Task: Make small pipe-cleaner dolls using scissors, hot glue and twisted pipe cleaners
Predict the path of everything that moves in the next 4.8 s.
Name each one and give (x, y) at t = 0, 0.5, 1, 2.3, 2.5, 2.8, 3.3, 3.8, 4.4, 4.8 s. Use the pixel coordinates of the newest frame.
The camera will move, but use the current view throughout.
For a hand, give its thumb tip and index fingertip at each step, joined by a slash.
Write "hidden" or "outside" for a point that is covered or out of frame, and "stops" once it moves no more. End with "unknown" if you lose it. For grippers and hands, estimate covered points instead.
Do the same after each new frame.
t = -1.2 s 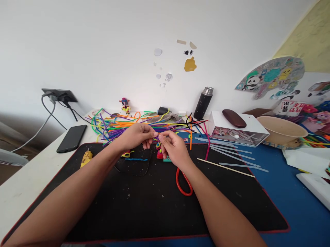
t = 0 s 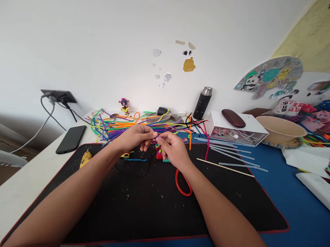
short purple pipe cleaner: (156, 137) (154, 141) (158, 136) (161, 136) (164, 137) (163, 138) (163, 138) (163, 140) (160, 131) (159, 134)
left hand: (162, 135)/(150, 143) (158, 135)/(149, 142) (159, 134)/(151, 142) (161, 137)/(155, 142) (160, 142)/(158, 145) (160, 144)/(159, 147) (161, 143)/(159, 148) (163, 142)/(160, 146) (161, 129)/(153, 138) (159, 130)/(152, 138)
right hand: (156, 137)/(157, 142) (156, 139)/(156, 145) (159, 133)/(161, 139) (165, 129)/(165, 135) (170, 126)/(169, 131) (169, 127)/(166, 133) (167, 127)/(165, 134) (166, 128)/(164, 135) (163, 131)/(163, 131) (160, 135)/(161, 135)

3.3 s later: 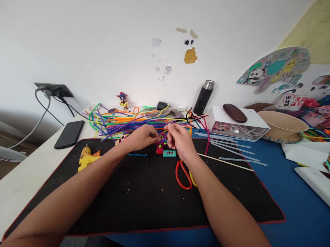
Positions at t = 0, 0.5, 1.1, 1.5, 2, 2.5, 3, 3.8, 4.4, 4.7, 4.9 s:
short purple pipe cleaner: (163, 133) (163, 135) (160, 126) (159, 128) (157, 131) (159, 128) (160, 130) (159, 131) (160, 132) stops
left hand: (161, 138)/(159, 143) (163, 137)/(160, 141) (161, 124)/(153, 133) (159, 125)/(152, 133) (158, 128)/(153, 133) (158, 124)/(154, 130) (160, 130)/(162, 128) (161, 133)/(160, 132) (161, 132)/(159, 132) (159, 131)/(159, 132) (160, 130)/(160, 131)
right hand: (167, 122)/(165, 129) (166, 123)/(164, 130) (163, 126)/(163, 126) (160, 130)/(161, 130) (158, 131)/(159, 135) (160, 128)/(161, 129) (160, 131)/(160, 135) (161, 130)/(161, 134) (162, 127)/(162, 133) stops

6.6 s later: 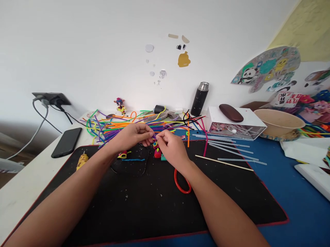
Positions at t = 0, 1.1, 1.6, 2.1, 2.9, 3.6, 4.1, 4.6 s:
left hand: (157, 135)/(154, 138) (153, 133)/(151, 129) (155, 133)/(155, 129) (159, 134)/(158, 130) (158, 137)/(155, 138) (154, 135)/(154, 135) (153, 139)/(151, 140) (154, 137)/(154, 137)

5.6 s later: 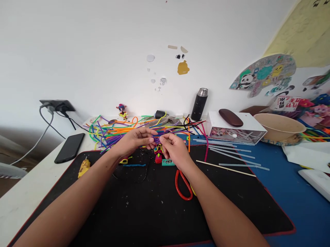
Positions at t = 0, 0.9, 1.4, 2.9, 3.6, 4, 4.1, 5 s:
left hand: (156, 140)/(157, 136) (156, 136)/(154, 135) (156, 137)/(156, 135) (156, 142)/(156, 144) (155, 143)/(154, 146) (155, 143)/(154, 147) (155, 143)/(155, 147) (162, 146)/(161, 139)

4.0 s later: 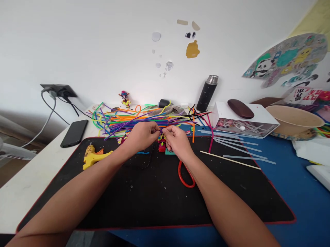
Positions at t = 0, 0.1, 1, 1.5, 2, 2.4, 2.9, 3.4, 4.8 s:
short purple pipe cleaner: (161, 131) (161, 131) (162, 129) (162, 124) (162, 123) (162, 123) (162, 124) stops
left hand: (159, 132)/(158, 136) (159, 132)/(158, 136) (166, 135)/(166, 128) (166, 128)/(161, 127) (165, 126)/(161, 129) (164, 124)/(160, 127) (162, 122)/(159, 126) (164, 123)/(158, 128) (166, 125)/(161, 129)
right hand: (161, 128)/(164, 134) (161, 129)/(164, 135) (164, 126)/(166, 131) (166, 122)/(167, 129) (166, 123)/(166, 130) stops

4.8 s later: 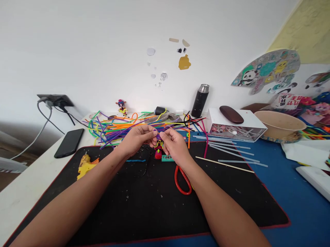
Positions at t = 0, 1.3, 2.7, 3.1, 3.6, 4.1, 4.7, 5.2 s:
short purple pipe cleaner: (158, 133) (138, 118) (140, 118) (143, 120) (148, 124) (158, 131) stops
long yellow pipe cleaner: hidden (161, 123) (155, 152) (151, 160) (162, 160) (170, 166) (172, 172) (173, 173)
left hand: (160, 132)/(156, 136) (139, 115)/(137, 121) (139, 116)/(140, 121) (143, 119)/(143, 123) (150, 122)/(148, 126) (158, 128)/(155, 131) (159, 129)/(157, 131) (159, 129)/(155, 129)
right hand: (159, 132)/(163, 139) (170, 124)/(170, 122) (150, 155)/(158, 162) (145, 152)/(152, 160) (147, 134)/(149, 142) (156, 132)/(156, 140) stops

